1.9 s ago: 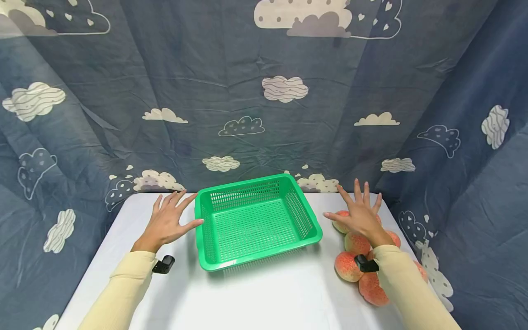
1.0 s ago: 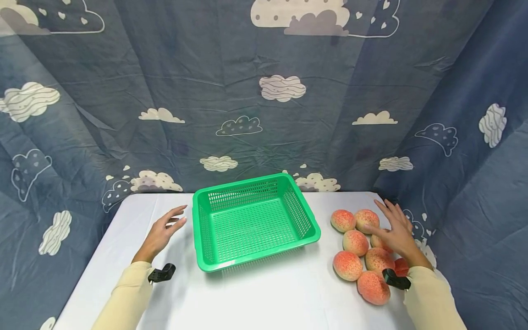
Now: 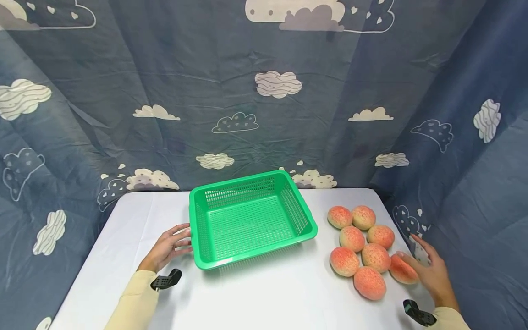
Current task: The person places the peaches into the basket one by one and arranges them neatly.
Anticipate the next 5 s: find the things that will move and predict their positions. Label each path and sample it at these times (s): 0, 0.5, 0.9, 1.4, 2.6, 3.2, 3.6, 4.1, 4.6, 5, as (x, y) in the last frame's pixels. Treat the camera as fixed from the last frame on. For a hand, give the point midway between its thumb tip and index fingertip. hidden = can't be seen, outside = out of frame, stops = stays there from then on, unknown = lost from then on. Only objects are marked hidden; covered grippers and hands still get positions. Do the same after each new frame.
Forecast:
pink-orange peach: (403, 270) (403, 270) (405, 268) (403, 269) (405, 250) (370, 224) (345, 212) (317, 202) (290, 196) (269, 192)
right hand: (413, 240) (411, 253) (408, 256) (408, 259) (410, 241) (376, 218) (350, 207) (323, 198) (297, 194) (276, 190)

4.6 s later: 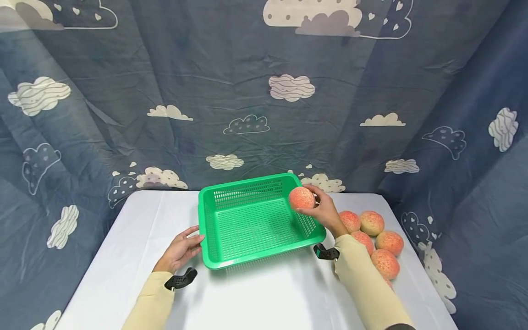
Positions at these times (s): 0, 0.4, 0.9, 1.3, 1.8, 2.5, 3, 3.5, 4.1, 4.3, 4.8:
pink-orange peach: (301, 199) (280, 194) (258, 193) (244, 196) (234, 204) (225, 210) stops
right hand: (306, 196) (285, 192) (264, 191) (250, 194) (240, 201) (231, 208) (228, 208) (236, 205) (273, 205) (290, 207) (338, 213)

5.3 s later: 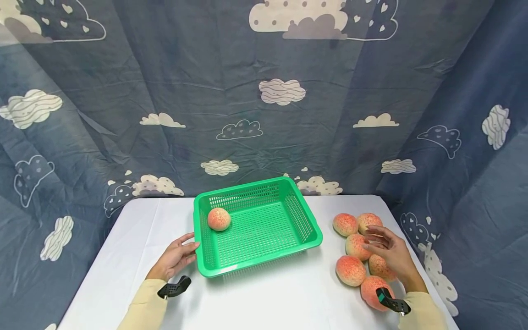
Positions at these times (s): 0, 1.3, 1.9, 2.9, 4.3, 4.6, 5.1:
speckled yellow-pink peach: (382, 266) (384, 267) (383, 266) (380, 248) (304, 198) (281, 195) (257, 197)
right hand: (371, 235) (389, 260) (391, 260) (387, 239) (312, 193) (289, 190) (264, 192)

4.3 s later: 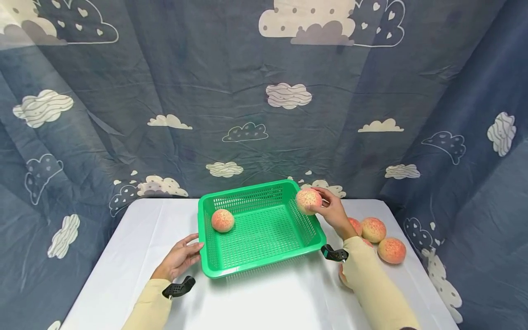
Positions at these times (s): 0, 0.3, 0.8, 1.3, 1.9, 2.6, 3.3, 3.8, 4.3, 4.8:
speckled yellow-pink peach: (309, 201) (285, 197) (261, 199) (247, 211) (243, 214) stops
right hand: (316, 196) (294, 192) (268, 194) (254, 205) (250, 209) (252, 208) (275, 209) (305, 217) (341, 232) (370, 248)

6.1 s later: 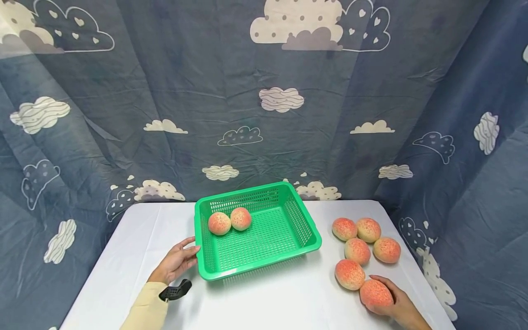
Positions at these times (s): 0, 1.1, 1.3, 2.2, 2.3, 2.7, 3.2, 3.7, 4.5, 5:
pink-orange peach: (376, 296) (377, 270) (369, 258) (317, 217) (310, 215) (289, 205) (270, 200) (262, 208) (259, 212) (260, 213)
right hand: (375, 288) (382, 261) (376, 250) (323, 211) (317, 208) (295, 199) (277, 195) (268, 203) stops

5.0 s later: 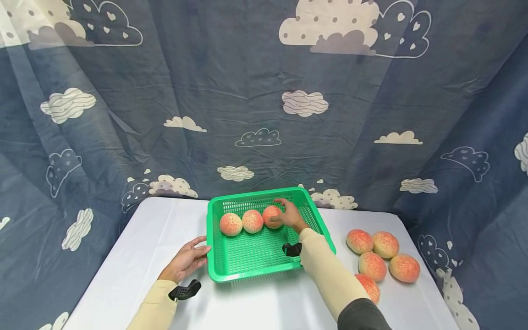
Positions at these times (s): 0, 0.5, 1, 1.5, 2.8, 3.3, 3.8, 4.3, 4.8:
red and yellow peach: (367, 289) (367, 289) (367, 289) (367, 289) (371, 295) (368, 297) (365, 296) (357, 282) (345, 263)
right hand: (278, 208) (293, 211) (314, 224) (341, 244) (369, 283) (366, 290) (365, 290) (357, 275) (347, 258)

